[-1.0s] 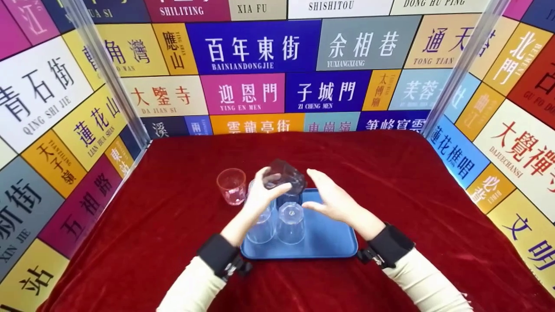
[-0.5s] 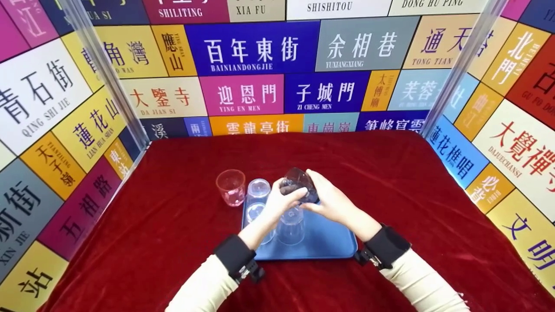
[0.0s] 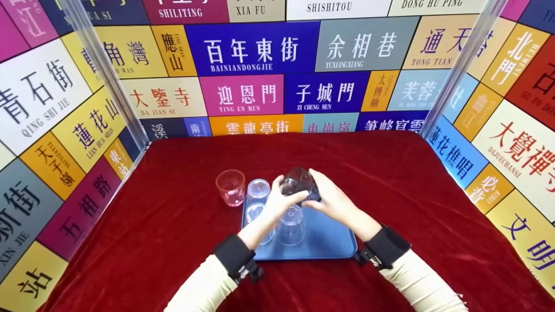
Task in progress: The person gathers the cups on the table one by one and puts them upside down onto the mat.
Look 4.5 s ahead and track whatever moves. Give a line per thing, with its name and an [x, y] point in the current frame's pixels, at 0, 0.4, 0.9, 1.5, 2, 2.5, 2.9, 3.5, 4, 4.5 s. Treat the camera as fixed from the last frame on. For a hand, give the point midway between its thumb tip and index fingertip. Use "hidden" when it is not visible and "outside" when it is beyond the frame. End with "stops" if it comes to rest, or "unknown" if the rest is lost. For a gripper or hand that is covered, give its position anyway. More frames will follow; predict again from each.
dark smoky translucent cup: [301, 185] [326, 175] [323, 196] [317, 200] stops
left hand: [298, 179] [286, 175] [275, 184] [259, 187] [250, 187] [245, 185] [233, 185] [231, 187] [235, 184] [237, 181]
right hand: [311, 181] [331, 171] [325, 187] [317, 195] [316, 191] [312, 183] [332, 179] [388, 179] [395, 187] [395, 192]

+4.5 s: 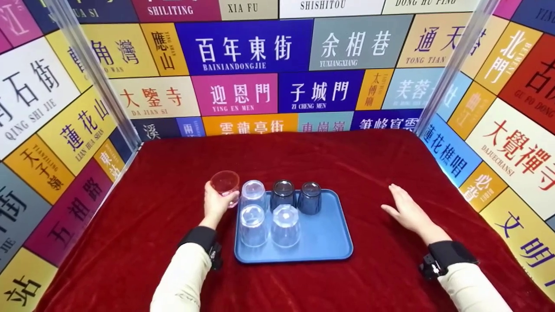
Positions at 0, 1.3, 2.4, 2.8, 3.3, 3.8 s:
pink translucent cup: [225, 188] [259, 159] [292, 180] [294, 181] [319, 181] [322, 222]
left hand: [231, 183] [256, 157] [290, 172] [288, 173] [253, 162] [235, 161]
right hand: [390, 192] [379, 185] [310, 183] [303, 184] [330, 180] [333, 215]

